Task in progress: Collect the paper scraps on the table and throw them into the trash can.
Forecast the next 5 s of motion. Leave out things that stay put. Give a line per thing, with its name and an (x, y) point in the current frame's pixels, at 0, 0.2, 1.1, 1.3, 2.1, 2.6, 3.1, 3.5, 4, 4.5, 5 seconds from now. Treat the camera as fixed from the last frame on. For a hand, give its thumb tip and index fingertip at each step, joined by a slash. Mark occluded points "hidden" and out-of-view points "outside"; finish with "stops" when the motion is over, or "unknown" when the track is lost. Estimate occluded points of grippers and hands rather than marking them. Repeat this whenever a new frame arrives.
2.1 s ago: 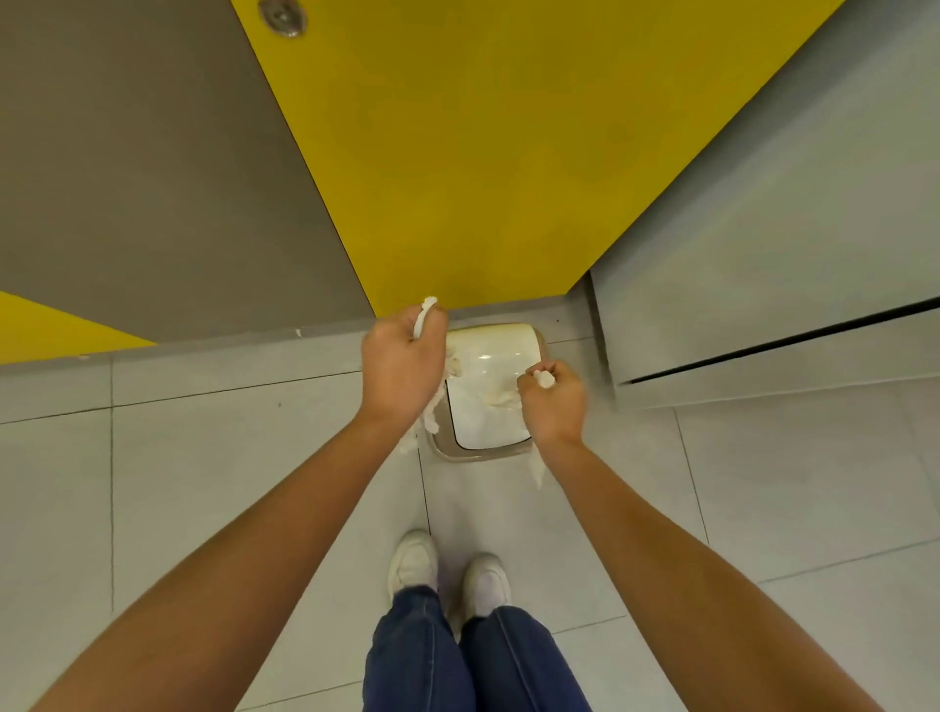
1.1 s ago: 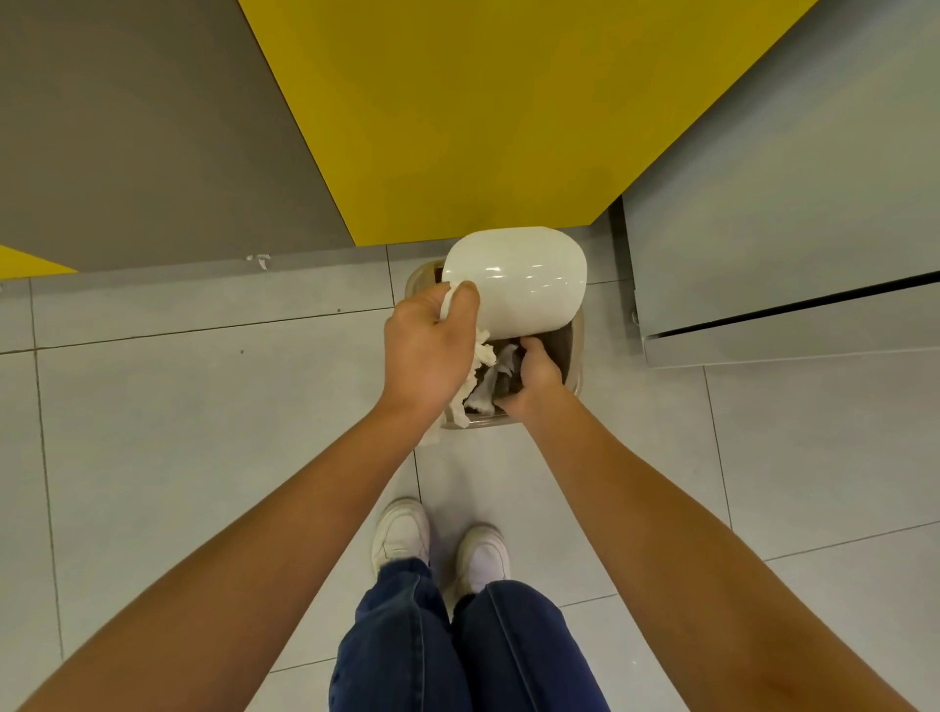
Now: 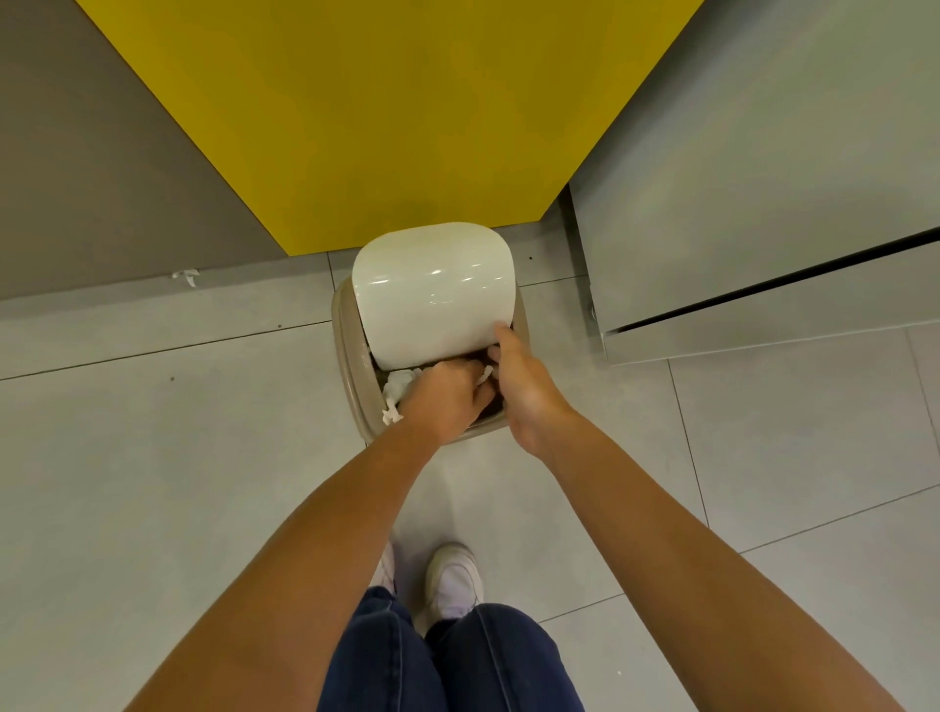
white trash can swing lid: (433, 294) (436, 292) (442, 351) (442, 351) (442, 351) (442, 351) hidden hidden hidden hidden hidden
left hand: (492, 378)/(480, 382) (474, 382)/(472, 371) (439, 470)/(442, 404) unknown
right hand: (495, 328)/(477, 349) (495, 329)/(484, 346) (524, 326)/(472, 369) unknown

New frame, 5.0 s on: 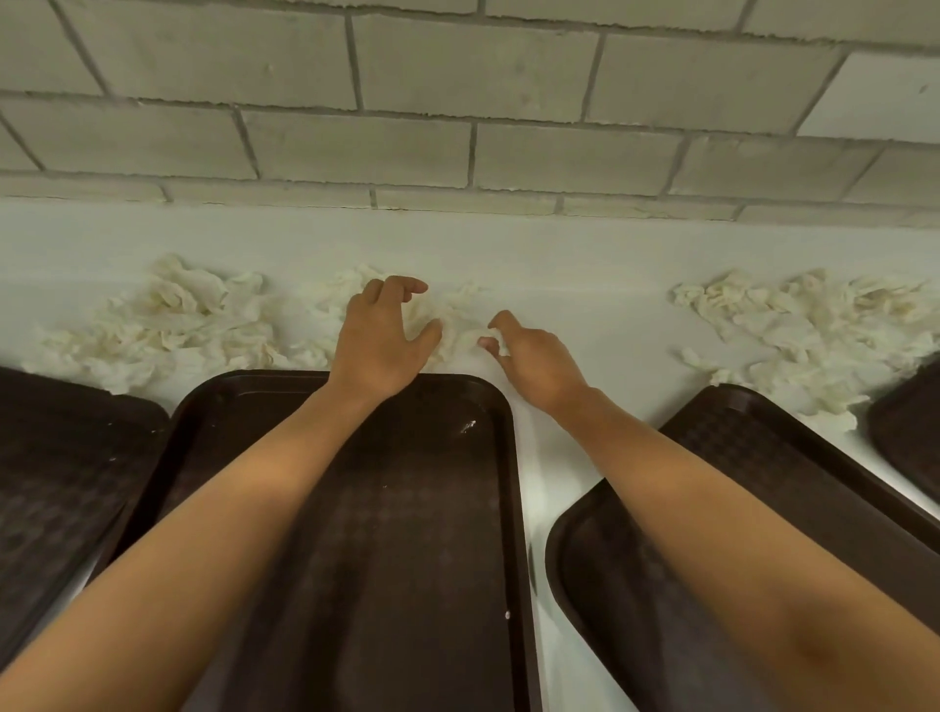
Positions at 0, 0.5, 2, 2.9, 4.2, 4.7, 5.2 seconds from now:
bunch of white paper scraps: (419, 313) (455, 326) (497, 299) (667, 472) hidden outside outside
twisted white paper scrap: (485, 335) (541, 293) (589, 309) (767, 463) outside outside outside
left hand: (437, 321)/(420, 285) (478, 335)/(464, 292) (502, 254)/(457, 311) (686, 434)/(619, 539) unknown
right hand: (482, 337)/(496, 329) (543, 288)/(557, 304) (588, 308)/(593, 328) (760, 463)/(790, 527) unknown

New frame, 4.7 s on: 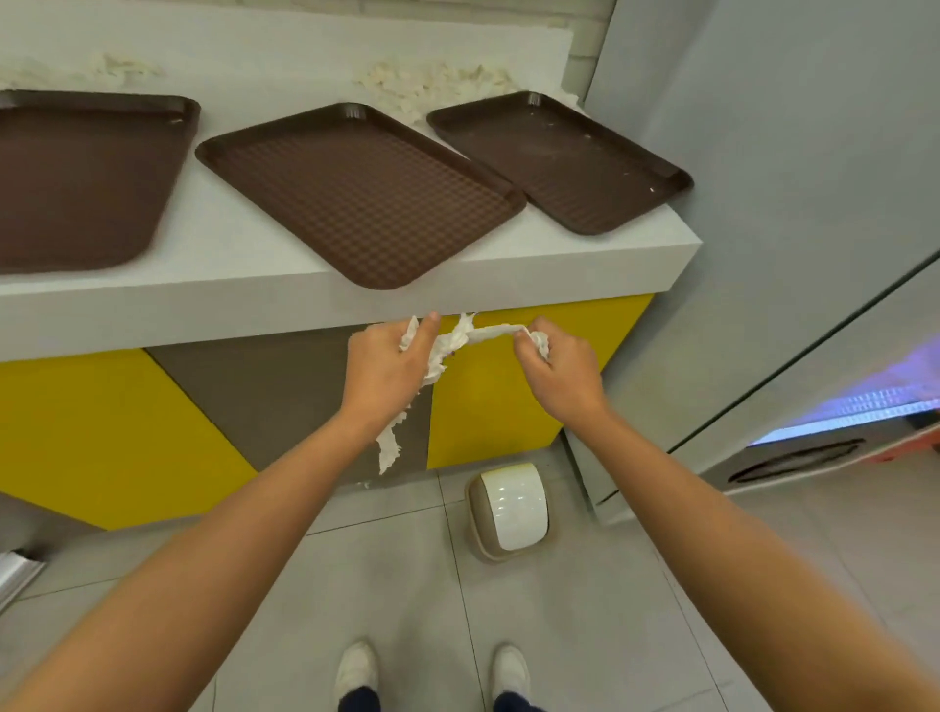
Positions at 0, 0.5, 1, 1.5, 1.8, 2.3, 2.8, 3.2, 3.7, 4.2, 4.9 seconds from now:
white trash can swing lid: (515, 506) (515, 506) (515, 506) (515, 506) (519, 483) (518, 486) (513, 484) (514, 484) (514, 486) (519, 496) (519, 496)
bunch of white paper scraps: (441, 349) (532, 424) (521, 483) (501, 511) (497, 511) (516, 509) (544, 505) (538, 517) hidden hidden hidden
twisted white paper scrap: (521, 335) (587, 422) (563, 502) (531, 528) (521, 521) hidden hidden hidden hidden hidden hidden
left hand: (433, 309)/(406, 363) (513, 396)/(509, 437) (509, 463)/(509, 492) (490, 491)/(490, 516) (485, 497)/(484, 521) (506, 492)/(507, 517) (550, 499)/(540, 508) (522, 537)/(532, 525) (533, 532)/(532, 522) (534, 517)/(531, 503) (515, 407)/(504, 388)
right hand: (518, 330)/(529, 354) (593, 420)/(605, 436) (564, 498)/(567, 505) (535, 521)/(538, 528) (523, 517)/(528, 522) (532, 519)/(527, 523) (547, 507)/(537, 517) (549, 523)/(543, 531) (546, 519)/(541, 513) (547, 504)/(543, 494) (540, 397)/(532, 378)

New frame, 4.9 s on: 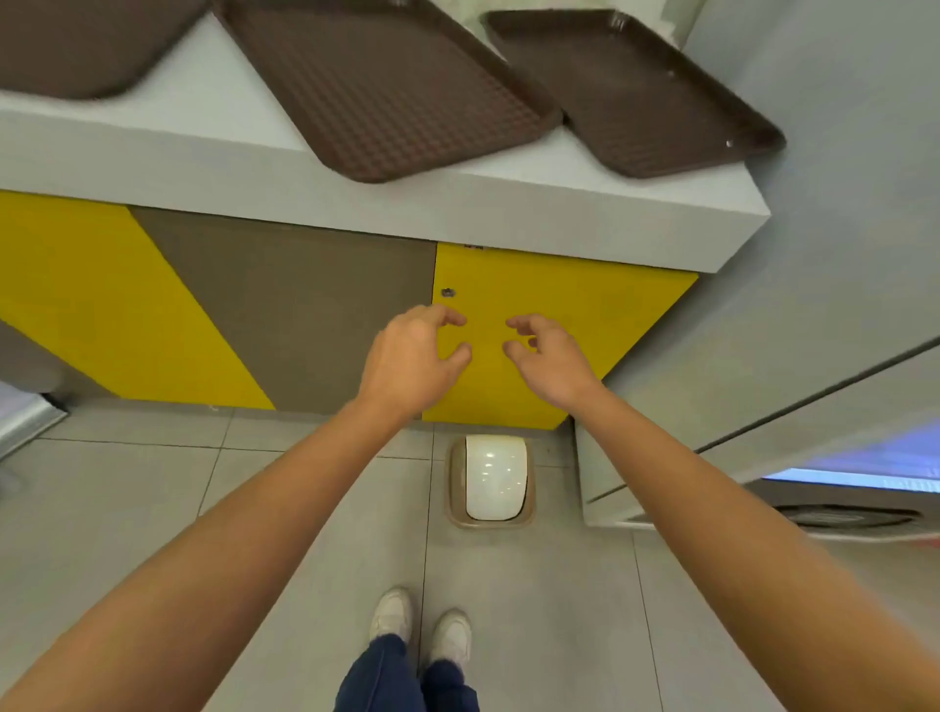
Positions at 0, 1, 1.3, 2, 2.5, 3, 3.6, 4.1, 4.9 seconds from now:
left hand: (466, 339)/(463, 316) outside outside outside outside outside outside outside outside
right hand: (505, 338)/(506, 317) outside outside outside outside outside outside outside outside

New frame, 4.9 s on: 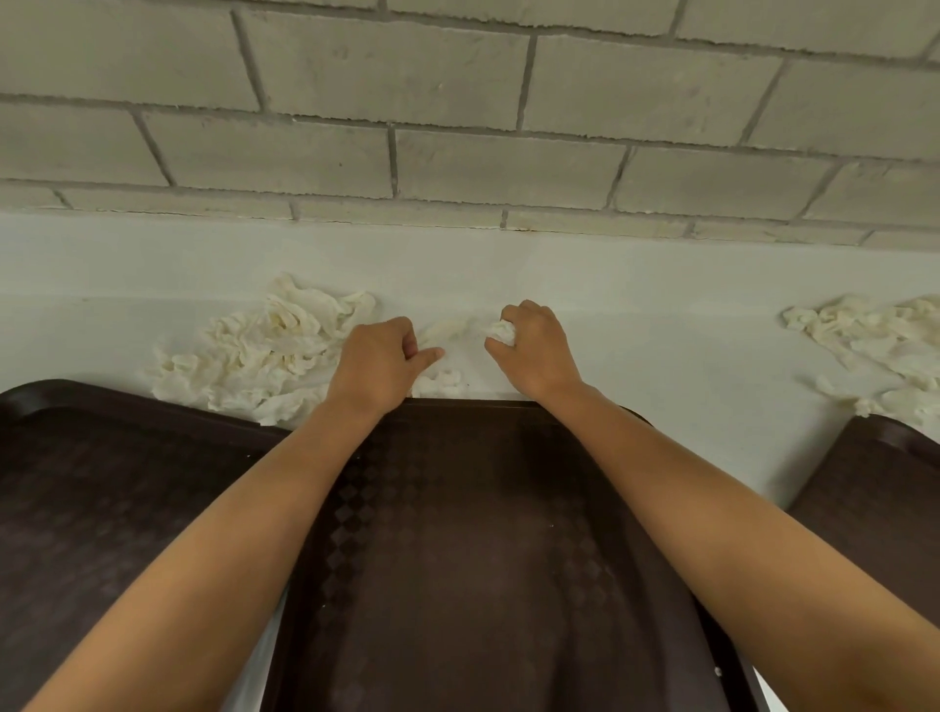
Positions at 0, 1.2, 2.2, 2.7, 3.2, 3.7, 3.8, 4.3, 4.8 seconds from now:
bunch of white paper scraps: (433, 367) (538, 409) outside outside outside outside outside outside outside
small white paper wad: (501, 332) (649, 356) outside outside hidden outside outside outside outside
left hand: (439, 342)/(408, 354) (614, 298)/(554, 382) outside unknown
right hand: (489, 335)/(498, 336) (639, 361)/(660, 375) outside unknown

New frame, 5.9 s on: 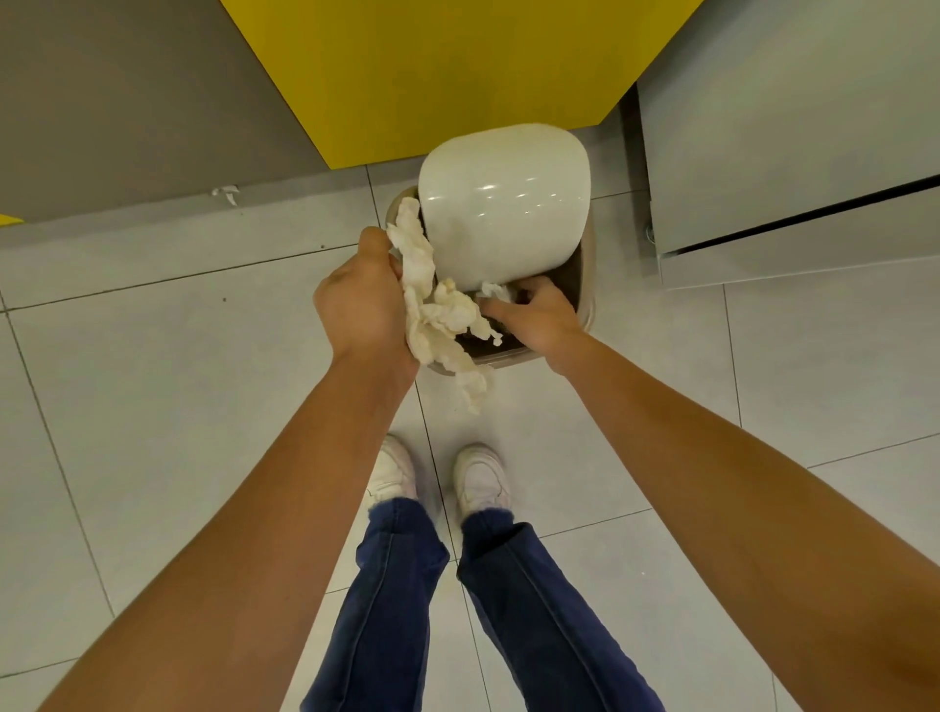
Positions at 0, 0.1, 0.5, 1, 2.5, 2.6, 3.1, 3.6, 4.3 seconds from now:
white trash can swing lid: (505, 203) (503, 203) (505, 195) (500, 204) (506, 294) (506, 294) (506, 294) (506, 294) hidden
bunch of white paper scraps: (438, 308) (443, 305) (487, 284) (564, 324) hidden hidden hidden hidden hidden
left hand: (387, 237)/(391, 271) (391, 236)/(395, 270) (427, 209)/(429, 257) (551, 270)/(535, 308) (425, 363)/(381, 251) (365, 414)/(281, 222) unknown
right hand: (476, 298)/(512, 279) (484, 301)/(517, 277) (526, 284)/(512, 287) (585, 248)/(535, 269) (565, 237)/(531, 262) (596, 255)/(534, 245) unknown

